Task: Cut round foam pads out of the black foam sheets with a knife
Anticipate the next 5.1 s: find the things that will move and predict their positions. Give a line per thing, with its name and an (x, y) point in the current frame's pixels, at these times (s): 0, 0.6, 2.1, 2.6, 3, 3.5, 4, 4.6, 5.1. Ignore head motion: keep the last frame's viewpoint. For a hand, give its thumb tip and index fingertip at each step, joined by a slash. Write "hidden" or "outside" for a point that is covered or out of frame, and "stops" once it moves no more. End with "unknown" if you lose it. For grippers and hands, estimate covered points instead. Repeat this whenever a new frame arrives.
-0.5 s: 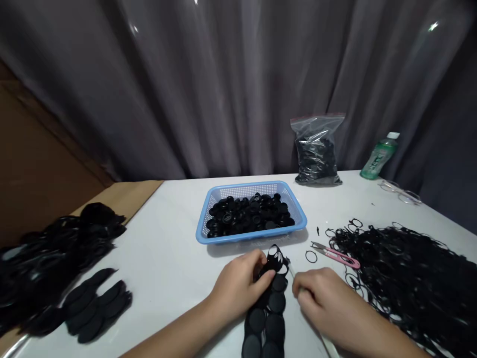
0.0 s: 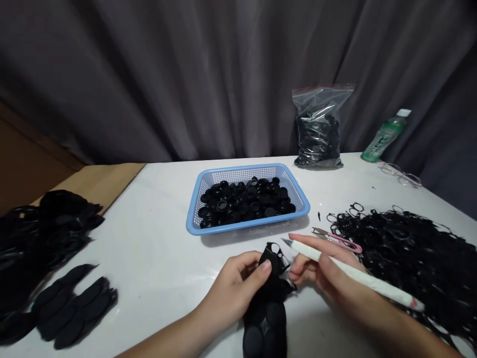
black foam sheet of round pads: (267, 306) (270, 321) (274, 311) (265, 308) (265, 312) (267, 316) (269, 308) (268, 311) (272, 314)
white-handled knife: (350, 272) (351, 267) (350, 293) (351, 309) (356, 320) (367, 283) (348, 274) (361, 291) (354, 320)
left hand: (275, 262)/(276, 275) (280, 270)/(280, 275) (225, 231)/(252, 238) (223, 218)/(237, 226) (225, 211)/(204, 190) (268, 267)/(268, 249) (278, 276)/(270, 281) (282, 279)/(276, 280) (264, 268)/(287, 284)
right hand: (317, 252)/(291, 243) (303, 251)/(303, 272) (300, 254)/(300, 271) (295, 269)/(287, 278) (294, 274)/(285, 283) (315, 255)/(313, 276) (308, 250)/(297, 266) (298, 267)/(294, 277) (298, 267)/(290, 272)

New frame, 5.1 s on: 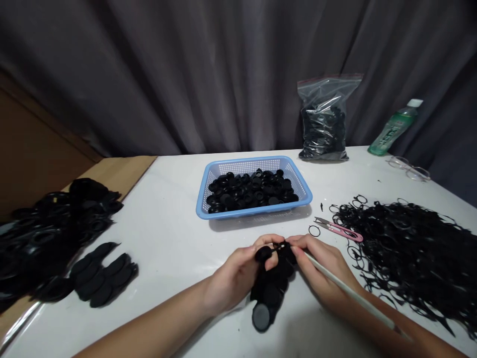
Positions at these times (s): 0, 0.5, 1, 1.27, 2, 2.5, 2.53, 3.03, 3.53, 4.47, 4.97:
black foam sheet of round pads: (271, 284) (266, 269) (271, 263) stops
white-handled knife: (344, 288) (333, 274) (301, 223) (268, 211) (275, 207) (281, 192) (282, 192) (278, 189) (278, 186) (312, 185) (340, 152)
round black foam pad: (263, 255) (226, 237) (245, 245) (236, 233) (220, 225) (203, 219) (203, 218) (212, 207) (214, 206) hidden hidden
round black foam pad: hidden hidden hidden hidden (235, 204) (229, 205) (228, 206) (230, 199) (234, 196) (260, 175) (283, 133)
left hand: (265, 243)/(286, 260) (236, 233)/(241, 243) (263, 260)/(256, 237) (255, 248)/(244, 224) (229, 221)/(232, 226) (200, 213)/(216, 221) (202, 213)/(216, 219) (199, 204)/(222, 195) (192, 202)/(222, 195) outside/(326, 347) outside
right hand: (297, 248)/(290, 253) (296, 249)/(294, 257) (265, 210)/(266, 220) (233, 207)/(244, 203) (238, 210)/(246, 202) (232, 199)/(252, 198) (232, 199)/(252, 198) (235, 193)/(254, 193) (237, 190)/(254, 192) (264, 172)/(281, 175) (290, 133)/(309, 139)

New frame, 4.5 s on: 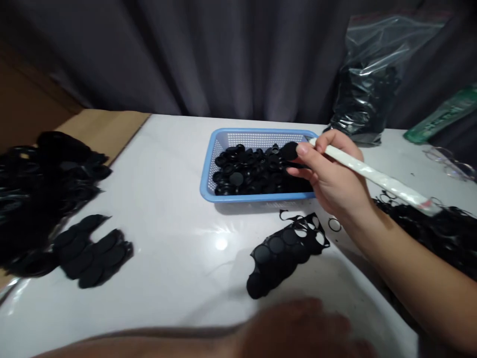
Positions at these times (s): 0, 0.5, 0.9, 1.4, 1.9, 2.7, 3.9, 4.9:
black foam sheet of round pads: (285, 253) (285, 253) (285, 253) (285, 253) (285, 253) (285, 253) (303, 250) (302, 296)
white-handled knife: (375, 176) hidden hidden hidden hidden (343, 177) outside (456, 300)
round black foam pad: hidden hidden (386, 313) (227, 189) (220, 186) (206, 168) hidden hidden
round black foam pad: (290, 151) (352, 84) (348, 93) (263, 150) (256, 170) (265, 167) hidden hidden
left hand: outside/(344, 355) outside (395, 323)/(380, 298) (226, 195)/(220, 184) (220, 189)/(214, 179) (207, 167)/(199, 173) (315, 248)/(306, 239) (314, 257)/(295, 240)
right hand: (298, 147)/(320, 155) (366, 83)/(393, 100) (366, 86)/(390, 103) (268, 137)/(293, 148) (262, 158)/(287, 167) (270, 155)/(291, 162) (362, 232)/(355, 220) (334, 256)/(337, 263)

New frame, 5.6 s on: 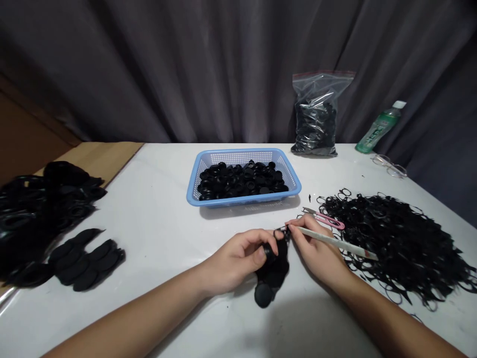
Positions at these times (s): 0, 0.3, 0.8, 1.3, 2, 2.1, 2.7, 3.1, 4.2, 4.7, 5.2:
black foam sheet of round pads: (273, 268) (268, 261) (264, 262) (270, 264) stops
white-handled knife: (331, 241) (339, 232) (339, 244) (282, 279) (293, 280) stops
pink thread snips: (325, 219) (325, 219) (325, 219) (325, 219) (315, 222) (315, 222) (317, 221) (300, 254) (295, 258) (313, 214) (310, 215)
round black foam pad: (266, 251) (258, 225) (235, 213) (243, 225) (252, 230) (252, 232) (264, 241) (272, 251) (276, 259) (255, 212) hidden
left hand: (272, 253)/(273, 258) (262, 224)/(263, 223) (226, 216)/(238, 214) (235, 232)/(242, 225) (256, 235)/(254, 220) (258, 236)/(254, 222) (272, 246)/(262, 238) (281, 258)/(277, 242) (283, 268)/(281, 250) (260, 213)/(251, 203) (263, 231)/(263, 230)
right hand: (292, 226)/(289, 230) (294, 221)/(297, 232) (290, 231)/(290, 239) (292, 243)/(273, 241) (321, 224)/(322, 230) (320, 225)/(322, 231) (324, 229)/(318, 226) (307, 259)/(308, 270) (298, 263)/(306, 275) (311, 216)/(322, 232) (313, 221)/(310, 210)

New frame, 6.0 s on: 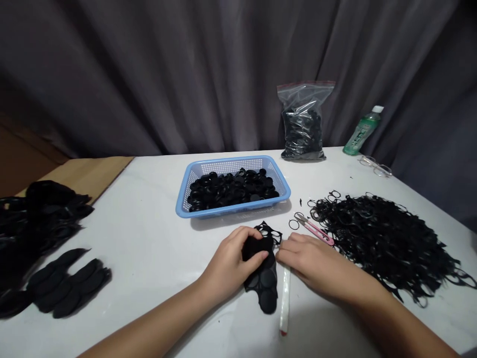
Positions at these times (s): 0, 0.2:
white-handled knife: (285, 293) (279, 303)
right hand: (289, 261)/(283, 270) (299, 265)/(295, 275)

